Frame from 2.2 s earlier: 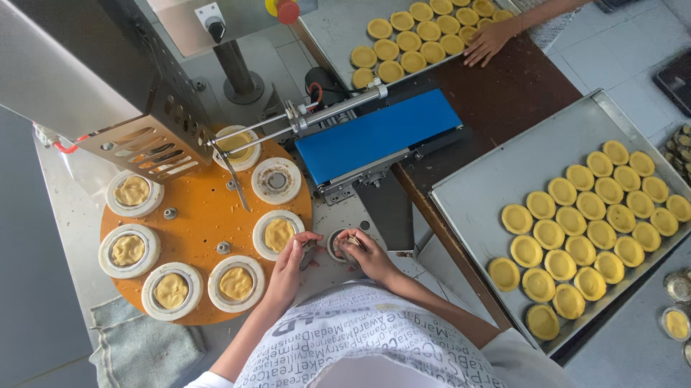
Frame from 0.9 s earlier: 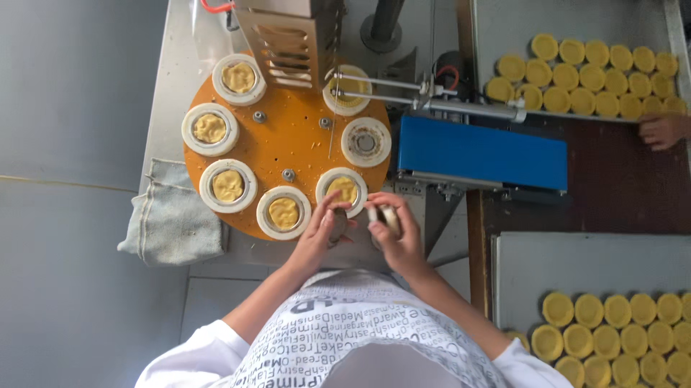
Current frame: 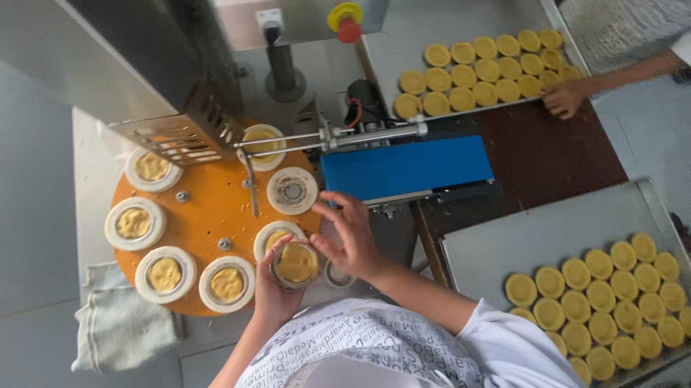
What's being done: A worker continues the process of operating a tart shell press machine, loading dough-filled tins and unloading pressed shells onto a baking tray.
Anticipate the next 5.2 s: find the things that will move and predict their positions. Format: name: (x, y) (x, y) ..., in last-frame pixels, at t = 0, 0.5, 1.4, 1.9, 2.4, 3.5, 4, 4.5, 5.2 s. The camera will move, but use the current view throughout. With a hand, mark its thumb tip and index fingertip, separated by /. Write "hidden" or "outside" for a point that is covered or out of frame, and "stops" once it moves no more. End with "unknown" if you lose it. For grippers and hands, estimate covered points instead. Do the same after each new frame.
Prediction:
dark metal tart tin with dough: (295, 263) (309, 259) (333, 269) (353, 264) (349, 262) (327, 264) (333, 271) (333, 268) (332, 274)
metal tart tin with dough: hidden hidden (356, 269) (380, 267) (382, 266) (374, 271) (359, 271) stops
left hand: (276, 251)/(289, 236) (292, 246)/(303, 235) (348, 282)/(347, 241) (351, 240)/(373, 242) (357, 276)/(360, 244) (313, 246)/(329, 240) (332, 250)/(344, 241) (339, 258)/(350, 245) (337, 254)/(345, 240)
right hand: (315, 239)/(314, 207) (344, 216)/(345, 196) (340, 288)/(339, 242) (361, 293)/(367, 241) (365, 285)/(367, 241) (354, 291)/(367, 256) (344, 292)/(342, 250) (345, 288)/(345, 250) (343, 283)/(343, 249)

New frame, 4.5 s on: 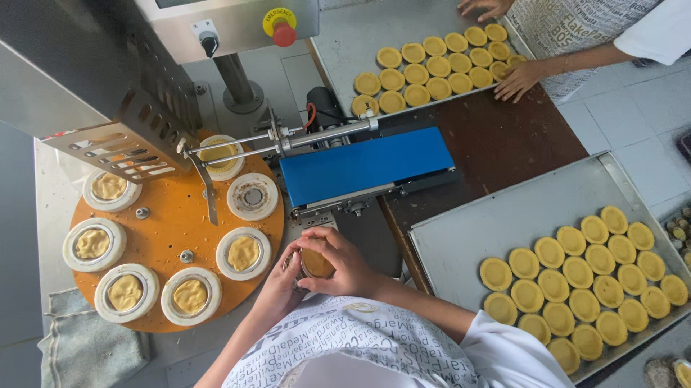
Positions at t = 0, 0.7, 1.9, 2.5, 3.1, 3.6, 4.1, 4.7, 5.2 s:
dark metal tart tin with dough: (294, 265) (295, 273) hidden (257, 268) (177, 307) (234, 286) (338, 278) (278, 271) (226, 302)
shiny metal tart tin with dough: hidden hidden hidden (324, 247) (257, 284) (299, 253) (391, 273) (292, 281) (284, 281)
metal tart tin with dough: (316, 261) (316, 260) (313, 262) (326, 253) (261, 286) (303, 255) (397, 275) (301, 283) (243, 305)
left hand: (297, 254)/(311, 241) (297, 251)/(308, 238) (296, 248)/(303, 233) (226, 248)/(262, 236) (119, 302)/(168, 267) (193, 265)/(223, 241) (334, 248)/(362, 261) (258, 252)/(284, 238) (221, 288)/(237, 257)
right hand: (302, 281)/(297, 242) (302, 278)/(298, 242) (298, 283)/(292, 242) (340, 229)/(322, 219) (269, 257)/(245, 257) (309, 232)/(289, 227) (406, 259)/(406, 244) (275, 290)/(286, 259) (218, 317)/(225, 284)

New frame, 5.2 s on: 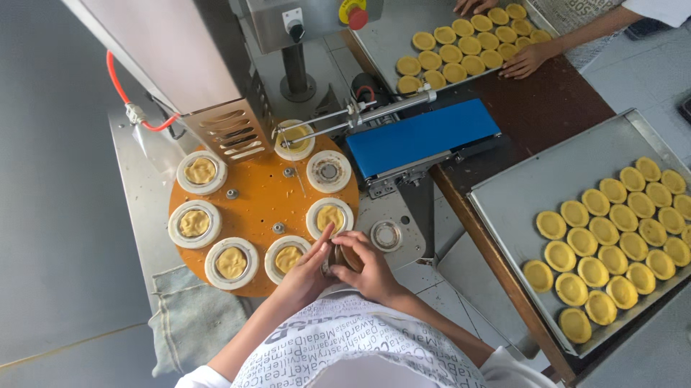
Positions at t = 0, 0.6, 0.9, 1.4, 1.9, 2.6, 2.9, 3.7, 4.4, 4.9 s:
dark metal tart tin with dough: (329, 259) (318, 256) (338, 255) (351, 245) (359, 240) (359, 239) (359, 239) (359, 243) stops
shiny metal tart tin with dough: (378, 236) (364, 241) (372, 241) (382, 239) (386, 239) (385, 237) (385, 237) (386, 240) (392, 242) (392, 241)
metal tart tin with dough: (351, 257) (369, 241) (378, 241) (387, 239) (392, 239) (391, 237) (391, 237) (392, 240) (397, 243) (397, 242)
left hand: (326, 245)/(331, 221) (301, 230)/(335, 230) (323, 228)/(355, 232) (338, 218)/(368, 225) (347, 215)/(375, 223) (347, 214)/(375, 222) (347, 214)/(375, 223) (348, 217)/(376, 225) (356, 217)/(382, 226) (354, 217)/(380, 226)
right hand: (330, 269)/(332, 241) (370, 220)/(364, 216) (379, 219)/(371, 215) (390, 220)/(381, 215) (394, 220)/(385, 217) stops

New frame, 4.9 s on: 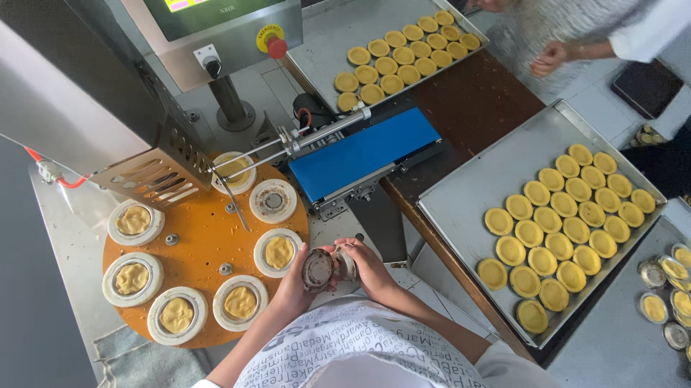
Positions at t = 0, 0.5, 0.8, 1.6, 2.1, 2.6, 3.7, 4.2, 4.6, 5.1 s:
dark metal tart tin with dough: (317, 269) (317, 270) (317, 270) (316, 270) (312, 273) (275, 295) (261, 277) (273, 276) (286, 277) (298, 278)
shiny metal tart tin with dough: (344, 265) (344, 266) (344, 266) (342, 266) (336, 268) (283, 217) (260, 246) stops
metal tart tin with dough: (350, 265) (349, 266) (349, 266) (348, 266) (342, 267) (295, 213) hidden (309, 195) (324, 252) (336, 258)
left hand: (305, 246)/(334, 250) (304, 246)/(333, 251) (304, 246)/(333, 251) (303, 247)/(332, 251) (298, 254)/(325, 253) (254, 279)/(282, 268) (240, 266)/(265, 254) (249, 265)/(276, 251) (265, 263)/(291, 251) (279, 264)/(304, 254)
right hand: (346, 244)/(337, 242) (345, 244)/(336, 243) (345, 245)/(336, 243) (342, 247)/(332, 246) (336, 247)/(328, 248) (278, 220)/(283, 201) unknown

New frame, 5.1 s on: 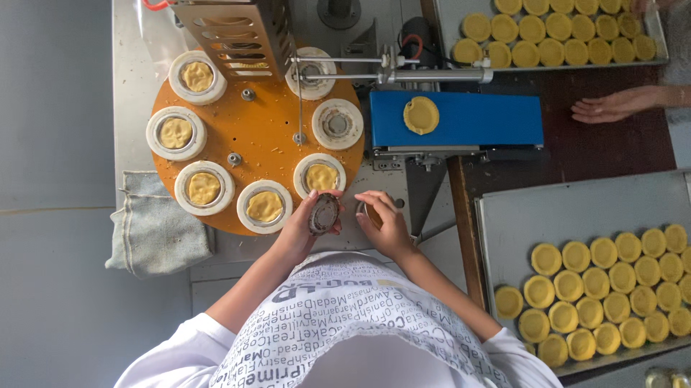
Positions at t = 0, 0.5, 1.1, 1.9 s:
dark metal tart tin with dough: (324, 213) (319, 216) (298, 214) (337, 128)
metal tart tin with dough: (370, 213) (391, 185) (321, 178) (317, 179)
left hand: (314, 191)/(340, 193) (310, 195)/(336, 195) (284, 196)/(309, 190) (301, 194)/(311, 180)
right hand: (358, 214)/(356, 197) (375, 183)/(377, 167) (323, 192)/(315, 176) (325, 164)/(330, 139)

